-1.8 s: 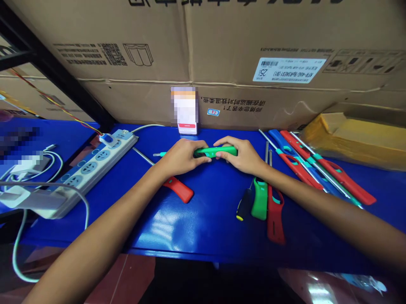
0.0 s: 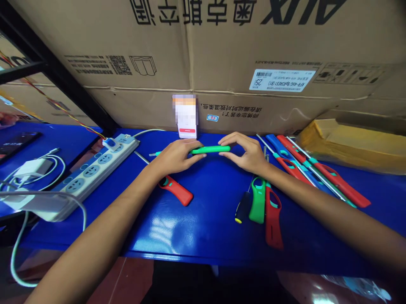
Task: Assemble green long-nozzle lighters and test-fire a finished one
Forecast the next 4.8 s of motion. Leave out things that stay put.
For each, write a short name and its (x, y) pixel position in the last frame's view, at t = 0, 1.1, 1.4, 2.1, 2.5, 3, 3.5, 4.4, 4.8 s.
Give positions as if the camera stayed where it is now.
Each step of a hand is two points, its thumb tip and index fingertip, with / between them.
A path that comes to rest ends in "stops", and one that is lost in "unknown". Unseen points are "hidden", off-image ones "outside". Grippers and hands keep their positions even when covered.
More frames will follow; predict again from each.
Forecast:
green long-nozzle lighter: (203, 150) (201, 147) (201, 147) (204, 151) (204, 149) (206, 155) (212, 150) stops
left hand: (204, 155)/(203, 154) (206, 155)/(200, 150) (205, 154)/(199, 150) (207, 157)/(199, 159) (205, 155)/(198, 158) (200, 160)/(203, 155) (188, 140)/(187, 144) (191, 153)/(191, 150) (196, 151)/(198, 149)
right hand: (220, 153)/(222, 148) (220, 152)/(215, 137) (221, 151)/(215, 140) (227, 148)/(222, 146) (223, 149)/(221, 144) (215, 160)/(212, 154) (224, 154)/(222, 148) stops

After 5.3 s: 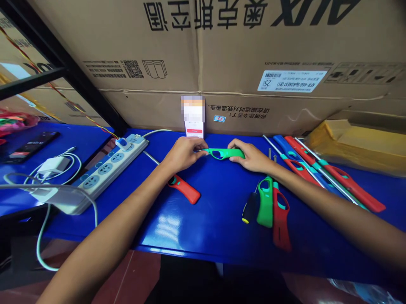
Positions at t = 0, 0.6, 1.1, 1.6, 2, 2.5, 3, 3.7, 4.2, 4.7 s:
left hand: (207, 153)/(207, 150) (208, 152)/(209, 149) (201, 154)/(201, 153) (201, 153)/(199, 157) (200, 153)/(200, 158) (201, 154)/(202, 158) (204, 155)/(205, 157) (207, 155)/(209, 152) (202, 154)/(203, 152) (197, 150)/(198, 152)
right hand: (230, 158)/(229, 152) (230, 159)/(230, 152) (229, 159)/(228, 153) (229, 159)/(229, 154) (230, 160)/(231, 153) (231, 160)/(232, 154) (229, 160)/(228, 154) (227, 155)/(224, 153) (230, 153)/(226, 147) (231, 149)/(227, 146)

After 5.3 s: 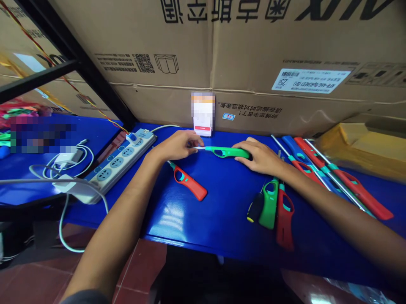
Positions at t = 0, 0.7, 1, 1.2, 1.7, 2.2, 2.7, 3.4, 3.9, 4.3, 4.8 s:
green long-nozzle lighter: (222, 151) (217, 150) (216, 152) (215, 153) (214, 155) (214, 154) (217, 156) (211, 155) stops
black and yellow screwdriver: (256, 205) (256, 205) (256, 205) (256, 205) (256, 205) (254, 202) (246, 193) (227, 125) (233, 130) stops
left hand: (197, 151)/(202, 149) (193, 150)/(197, 152) (190, 150)/(195, 153) (194, 150)/(195, 152) (207, 155)/(211, 147) (210, 159)/(215, 153) (218, 148)/(221, 141) (237, 117)/(223, 125) (243, 124)/(228, 130) stops
right hand: (234, 158)/(229, 152) (237, 150)/(232, 151) (240, 146)/(234, 150) (241, 152)/(236, 153) (238, 153)/(233, 152) (255, 207)/(252, 204) (249, 200)/(247, 195) (232, 163)/(234, 153) (230, 162)/(234, 156) stops

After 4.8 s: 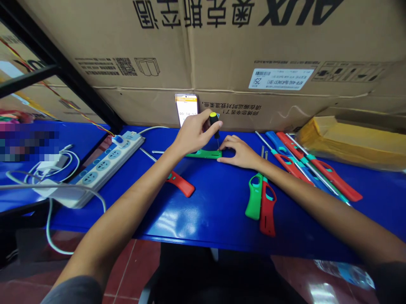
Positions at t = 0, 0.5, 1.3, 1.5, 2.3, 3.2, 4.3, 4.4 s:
green long-nozzle lighter: (200, 155) (200, 154) (200, 155) (199, 155) (203, 155) (210, 155) stops
black and yellow screwdriver: (215, 127) (214, 126) (215, 129) (215, 128) (222, 129) stops
left hand: (222, 122)/(210, 128) (224, 121)/(211, 128) (224, 124)/(211, 130) (223, 124)/(211, 130) (233, 129)/(231, 119) (238, 130)/(226, 121) (232, 122)/(236, 117) (228, 123)/(237, 118)

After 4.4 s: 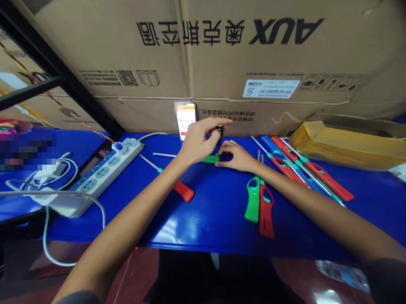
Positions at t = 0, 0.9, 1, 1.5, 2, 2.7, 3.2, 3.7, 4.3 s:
left hand: (225, 129)/(234, 125) (232, 133)/(231, 125) (228, 131)/(231, 124) (235, 129)/(229, 134) (228, 127)/(231, 124) (226, 132)/(234, 125) (234, 133)/(233, 125) (230, 132)/(233, 123) (232, 131)/(233, 128)

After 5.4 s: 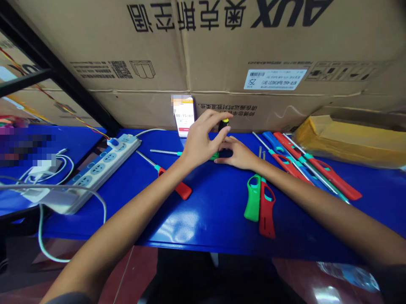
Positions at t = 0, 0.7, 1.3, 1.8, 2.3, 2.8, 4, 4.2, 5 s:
green long-nozzle lighter: (213, 156) (203, 155) stops
left hand: (232, 124)/(233, 116) (228, 121)/(229, 121) (229, 124)/(231, 118) (227, 126)/(228, 118) (231, 127)/(228, 116) (227, 126)/(230, 117) (229, 129)/(226, 121) (230, 130)/(229, 122) (227, 128)/(224, 120)

